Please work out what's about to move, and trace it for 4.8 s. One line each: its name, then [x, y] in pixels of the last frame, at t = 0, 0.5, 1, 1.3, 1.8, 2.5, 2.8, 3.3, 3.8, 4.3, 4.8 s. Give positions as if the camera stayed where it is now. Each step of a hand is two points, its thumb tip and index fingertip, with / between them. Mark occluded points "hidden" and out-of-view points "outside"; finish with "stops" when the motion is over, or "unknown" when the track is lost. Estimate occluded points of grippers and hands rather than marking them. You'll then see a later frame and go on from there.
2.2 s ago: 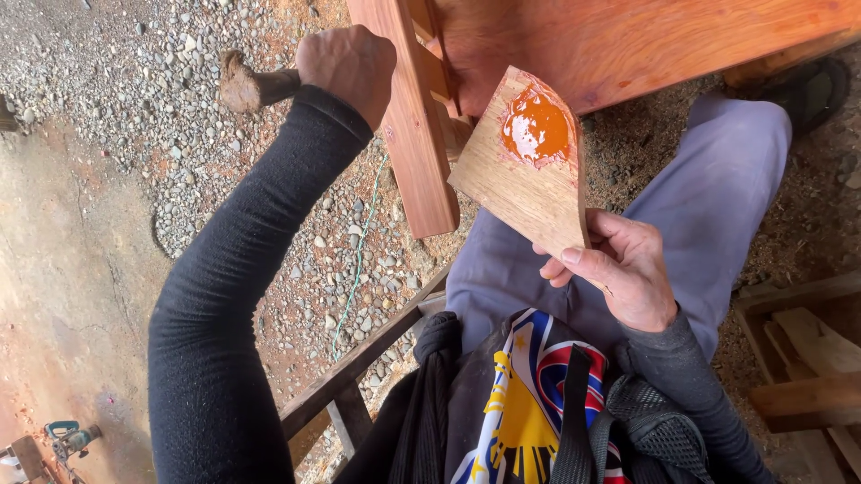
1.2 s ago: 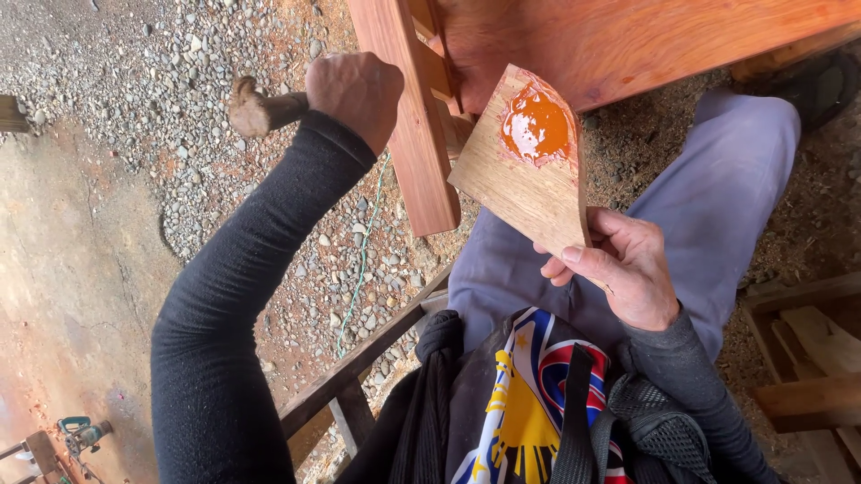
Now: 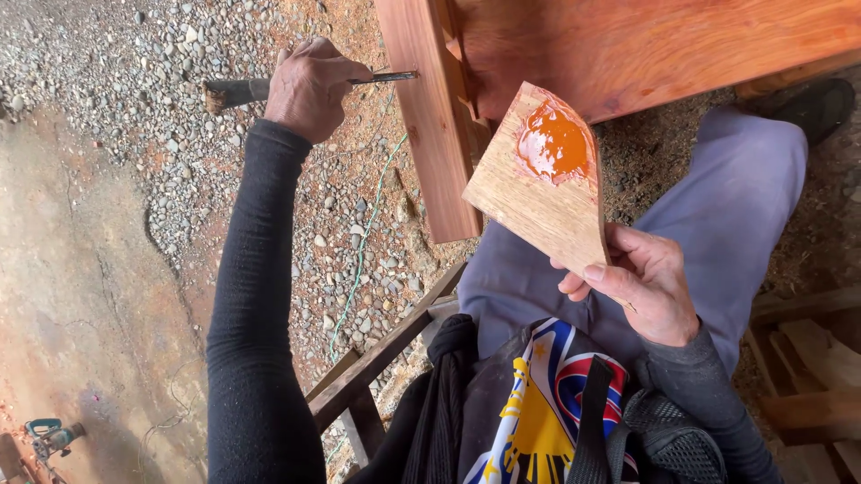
chisel with dark worn handle: [312, 85] [316, 84] [323, 80] [330, 72] [333, 67] [345, 134] [351, 132] [357, 136] [357, 140] [364, 140] [367, 139]
left hand: [345, 83]/[364, 78] [346, 81]/[367, 76] [349, 79]/[369, 71] [353, 72]/[370, 65] [351, 67]/[370, 58] [361, 114]/[377, 98] [370, 117]/[384, 98] [375, 119]/[387, 102] [371, 128]/[386, 109] [376, 131]/[390, 107] [380, 131]/[393, 105]

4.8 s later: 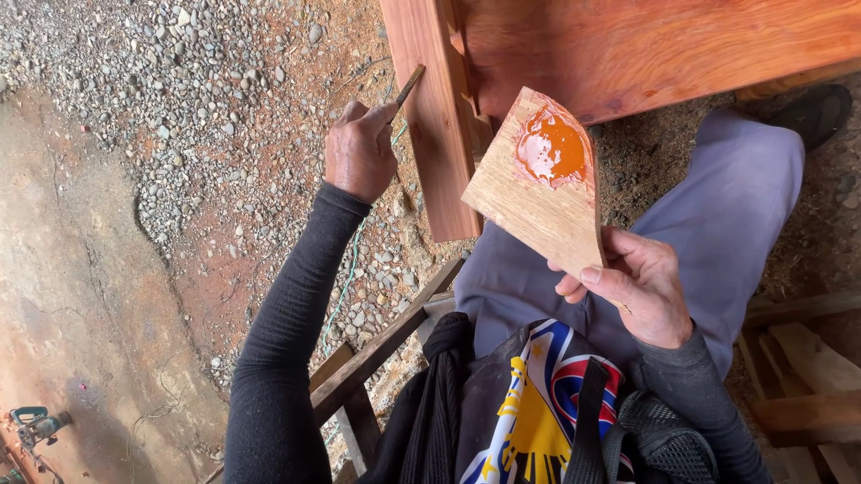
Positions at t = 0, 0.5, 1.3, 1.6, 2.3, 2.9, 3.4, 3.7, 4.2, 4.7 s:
chisel with dark worn handle: [367, 138] [346, 135] [334, 115] [337, 116] [333, 136] [323, 122] [307, 108] [313, 128] [331, 147] [339, 138]
left hand: [380, 130]/[394, 104] [360, 117]/[376, 101] [375, 96]/[374, 85] [378, 98]/[374, 88] [384, 112]/[373, 111] [397, 83]/[379, 104] [381, 86]/[368, 113] [381, 106]/[370, 134] [405, 134]/[394, 148] [422, 124]/[405, 141]

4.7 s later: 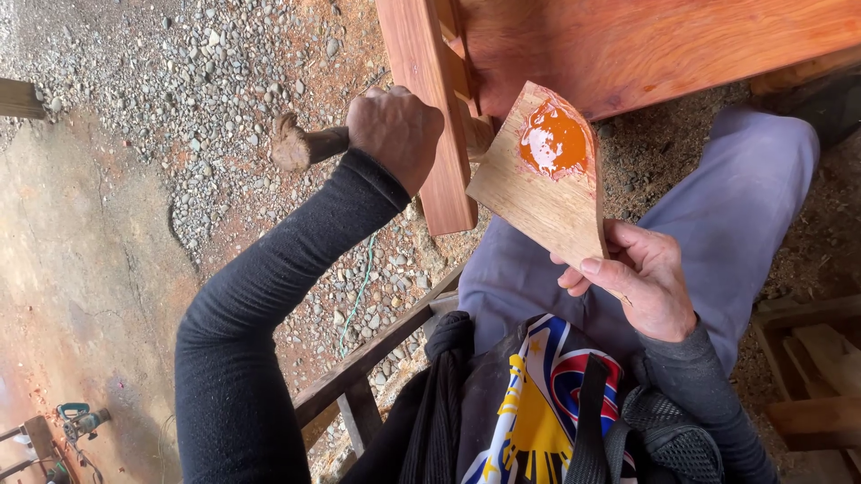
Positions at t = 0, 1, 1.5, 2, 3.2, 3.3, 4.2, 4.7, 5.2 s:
chisel with dark worn handle: [344, 137] [307, 79] [328, 64] [339, 74] [332, 169] [354, 193] [434, 196] [346, 158] [344, 139]
left hand: [424, 122]/[408, 139] [377, 46]/[370, 73] [398, 39]/[391, 61] [409, 52]/[396, 78] [432, 141]/[420, 145] [449, 168]/[436, 166] [515, 221]/[502, 209] [426, 129]/[440, 127] [355, 118]/[376, 89]

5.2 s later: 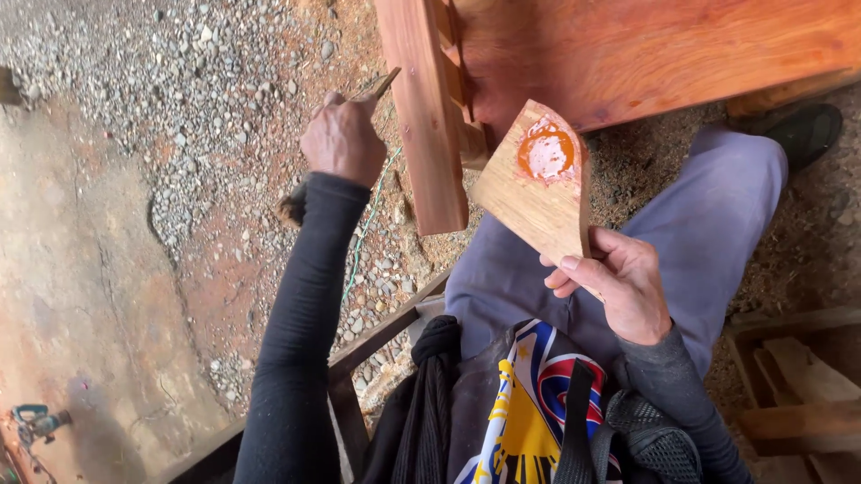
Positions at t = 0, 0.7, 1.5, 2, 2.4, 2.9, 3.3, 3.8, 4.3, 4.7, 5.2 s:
chisel with dark worn handle: [339, 142] [368, 168] [378, 171] [377, 169] [380, 172] [380, 177] [353, 161] [308, 105] [321, 124] [344, 125] [338, 96]
wooden palette with orange filler: [541, 186] [534, 187] [538, 187] [540, 185] [542, 185] [544, 184] [546, 182] [550, 182] [578, 162] [572, 162] [581, 160]
left hand: [351, 122]/[373, 94] [368, 131]/[376, 114] [383, 138]/[379, 145] [383, 136]/[379, 143] [385, 138]/[378, 148] [386, 141]/[380, 151] [360, 126]/[371, 109] [305, 93]/[322, 69] [328, 108]/[333, 88] [361, 115]/[370, 89] [350, 83]/[353, 56]
right hand: [570, 259]/[555, 250] [575, 257]/[556, 246] [578, 259]/[559, 250] [580, 259]/[560, 249] [582, 260]/[562, 248] [583, 260]/[564, 248] [585, 257]/[567, 247] [593, 256]/[571, 245] [621, 236]/[595, 217] [618, 234]/[591, 220] [635, 234]/[607, 220]

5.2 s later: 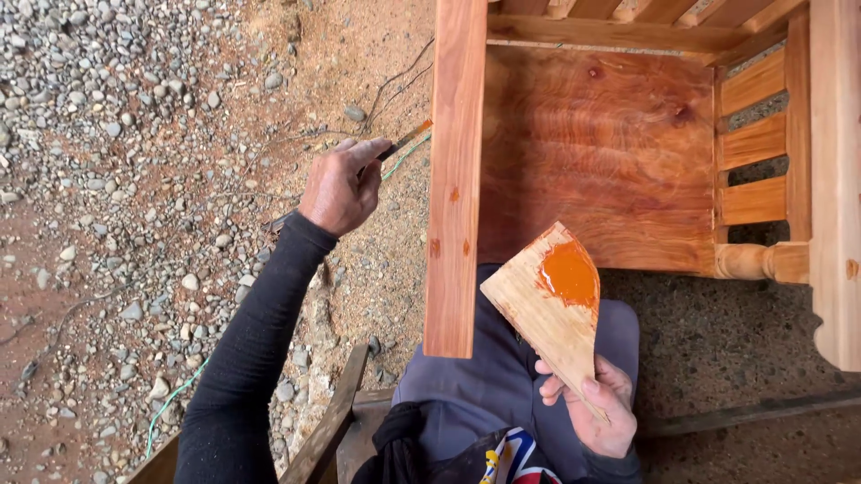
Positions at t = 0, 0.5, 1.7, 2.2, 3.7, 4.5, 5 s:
chisel with dark worn handle: [352, 173] [358, 152] [364, 149] [364, 144] [357, 139] [356, 133] [362, 119]
left hand: [371, 166]/[385, 143] [384, 144]/[404, 123] [393, 151]/[417, 128] [385, 158]/[416, 125] [387, 147]/[414, 125] [406, 137]/[403, 123] [414, 124]/[404, 126]

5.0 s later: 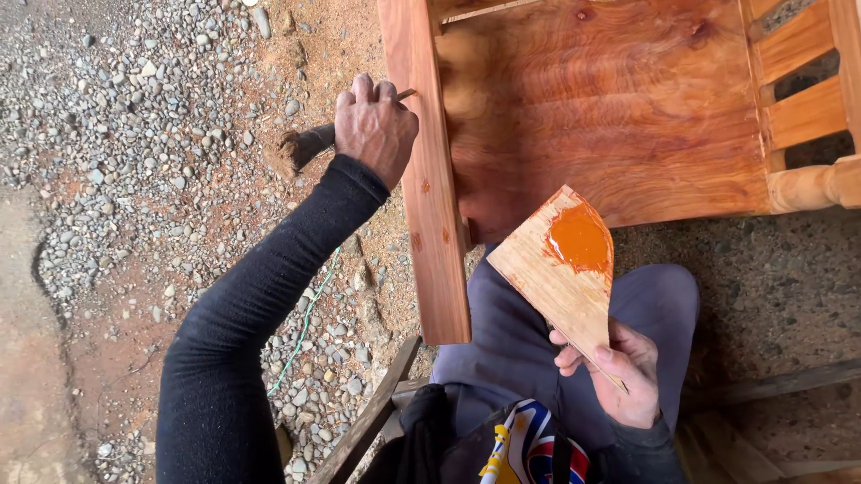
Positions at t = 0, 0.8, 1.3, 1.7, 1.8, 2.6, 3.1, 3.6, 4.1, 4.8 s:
chisel with dark worn handle: [347, 128] [331, 110] [348, 75] [342, 53] [342, 50] [338, 47] [326, 40] [333, 44] [325, 41] [326, 138]
wooden palette with orange filler: [562, 270] [561, 264] [564, 259] [569, 257] stops
left hand: [396, 122]/[388, 126] [390, 103]/[378, 111] [416, 74]/[399, 90] [411, 55]/[398, 67] [410, 48]/[399, 63] [400, 50]/[385, 62] [390, 39]/[381, 55] [392, 46]/[382, 61] [391, 39]/[384, 53] [404, 133]/[385, 153]

